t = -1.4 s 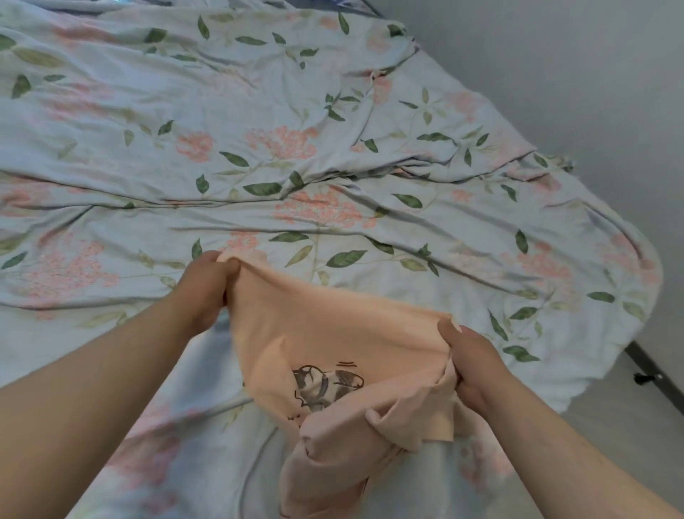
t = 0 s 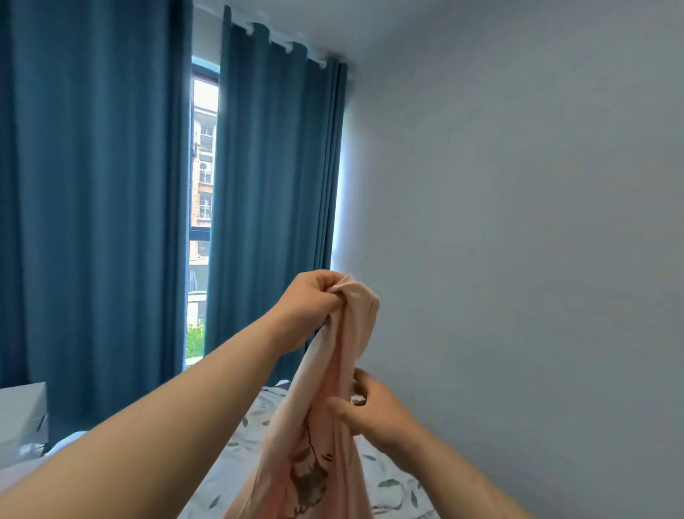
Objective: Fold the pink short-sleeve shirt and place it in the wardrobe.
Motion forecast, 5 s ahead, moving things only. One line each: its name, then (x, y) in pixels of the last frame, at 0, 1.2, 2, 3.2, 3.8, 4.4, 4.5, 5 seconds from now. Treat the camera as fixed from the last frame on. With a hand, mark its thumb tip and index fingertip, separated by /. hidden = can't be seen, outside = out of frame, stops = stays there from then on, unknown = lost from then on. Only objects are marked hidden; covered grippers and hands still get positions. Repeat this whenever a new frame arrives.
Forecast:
pink short-sleeve shirt: (318, 428) (258, 448) (274, 445) outside outside outside outside outside
left hand: (331, 304)/(354, 300) (231, 351)/(249, 351) (242, 452)/(230, 457) (178, 468)/(198, 474) outside outside outside outside
right hand: (326, 402)/(324, 384) (349, 401)/(362, 410) (270, 345)/(281, 351) (457, 427)/(470, 453) outside outside outside outside

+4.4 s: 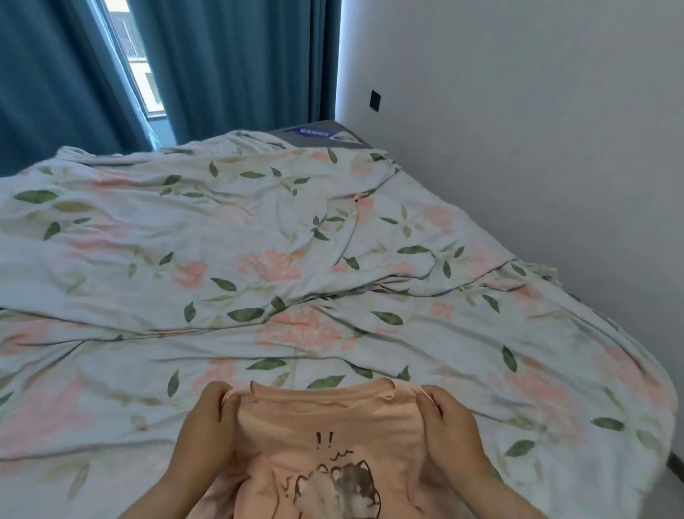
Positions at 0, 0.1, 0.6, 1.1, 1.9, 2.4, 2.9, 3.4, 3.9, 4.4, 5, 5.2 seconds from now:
pink short-sleeve shirt: (329, 460) (330, 445) (326, 418) (323, 404) (340, 404) (341, 393) (340, 394) (336, 396) (339, 393) (336, 391) (341, 391) (338, 397)
left hand: (232, 396)/(231, 408) (247, 387)/(247, 400) (259, 331)/(257, 333) (265, 311)/(256, 317) (416, 378)/(402, 351) (426, 404)/(402, 361) (426, 403)/(403, 360) (425, 402)/(402, 361) (426, 401)/(403, 361) (424, 400)/(402, 363) (424, 397)/(402, 361) (423, 393)/(403, 358)
right hand: (418, 396)/(408, 403) (407, 390)/(397, 392) (391, 329)/(395, 336) (389, 318)/(398, 327) (457, 407)/(453, 415) (459, 385)/(457, 413) (495, 382)/(494, 379) (468, 418)/(464, 415) (460, 384)/(468, 380) (484, 392)/(479, 378) (465, 409)/(460, 414) (484, 405)/(478, 393)

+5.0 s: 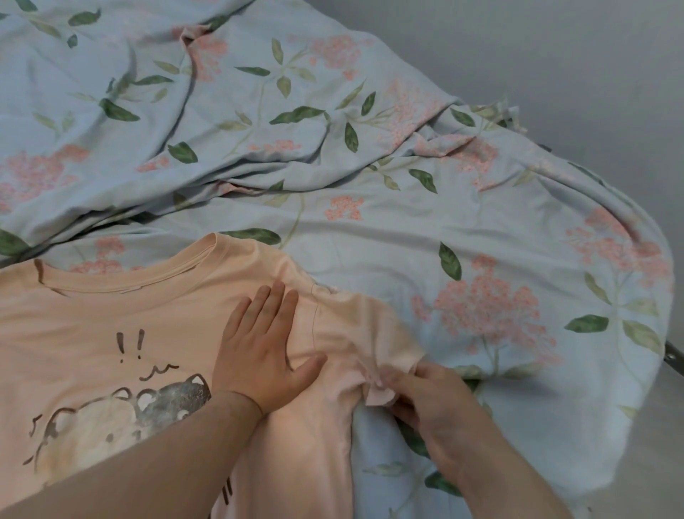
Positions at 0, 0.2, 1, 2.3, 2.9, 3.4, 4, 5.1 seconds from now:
pink short-sleeve shirt: (144, 396) (142, 405) (119, 471) (62, 437) (105, 443) (66, 506) (132, 429) outside
left hand: (319, 353)/(289, 300) (316, 348)/(288, 297) (15, 443)/(44, 401) outside outside outside (42, 408)/(4, 352) outside
right hand: (375, 367)/(371, 371) (408, 347)/(400, 329) (140, 421)/(169, 328) outside outside (93, 428)/(120, 380) (176, 381)/(192, 315) (254, 355)/(243, 363)

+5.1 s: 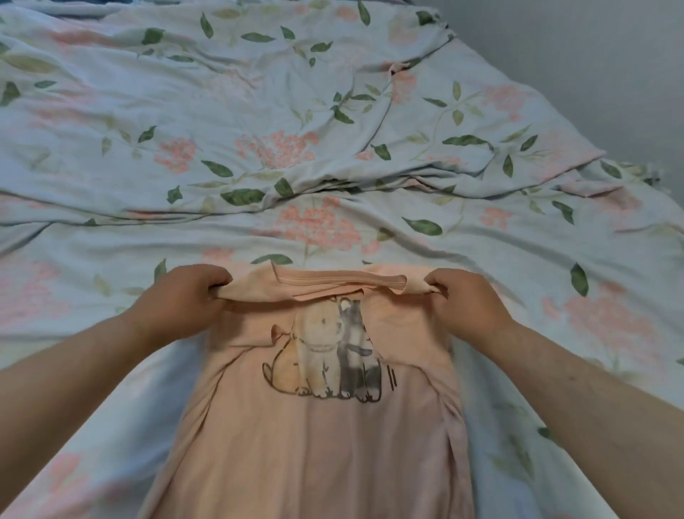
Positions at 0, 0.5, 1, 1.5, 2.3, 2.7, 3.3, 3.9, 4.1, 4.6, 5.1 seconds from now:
pink short-sleeve shirt: (321, 396) outside outside outside (316, 394) (316, 393) (279, 391) (230, 386) (234, 389) outside outside
left hand: (222, 295)/(217, 306) outside outside (228, 456)/(219, 449) (353, 369)/(336, 317) (434, 384)/(404, 370) (315, 312)/(314, 313) (186, 428)/(173, 416) (186, 460)/(178, 440) outside outside
right hand: (435, 294)/(425, 297) outside outside (451, 432)/(455, 430) (434, 366)/(458, 389) (433, 471)/(436, 465) (274, 471)/(278, 403) (261, 453)/(268, 437) (250, 479)/(272, 461) outside outside

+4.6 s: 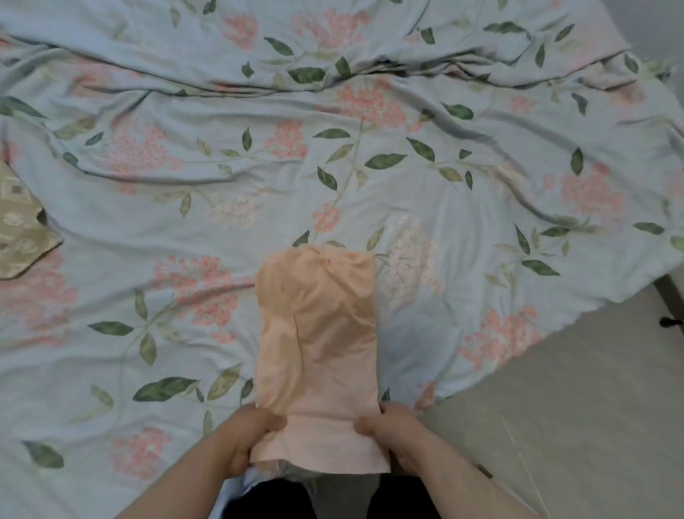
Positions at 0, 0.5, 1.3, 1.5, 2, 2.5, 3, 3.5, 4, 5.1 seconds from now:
pink short-sleeve shirt: (318, 358) (322, 297) (306, 296) (273, 297) hidden hidden hidden hidden hidden hidden
left hand: (284, 429)/(285, 415) (262, 277)/(285, 283) (267, 293)/(268, 292) (205, 304)/(217, 284) unknown
right hand: (351, 430)/(355, 420) (386, 289)/(365, 289) (345, 285)/(346, 278) (341, 270)/(342, 258) unknown

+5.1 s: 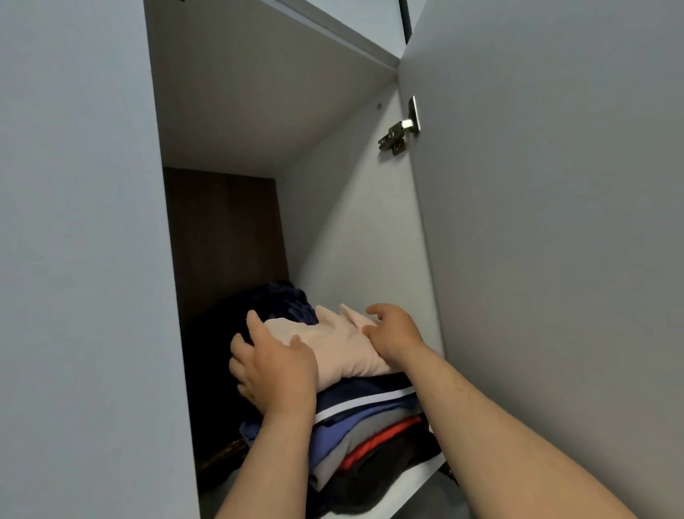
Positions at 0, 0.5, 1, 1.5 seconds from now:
pink short-sleeve shirt: (329, 345) (320, 356) (322, 357) (326, 356)
left hand: (291, 336)/(252, 313) (312, 366)/(308, 364) (318, 347)/(310, 356) (358, 399)/(330, 359)
right hand: (366, 327)/(368, 310) (349, 341)/(351, 347) (353, 344)/(347, 357) (389, 374)/(390, 341)

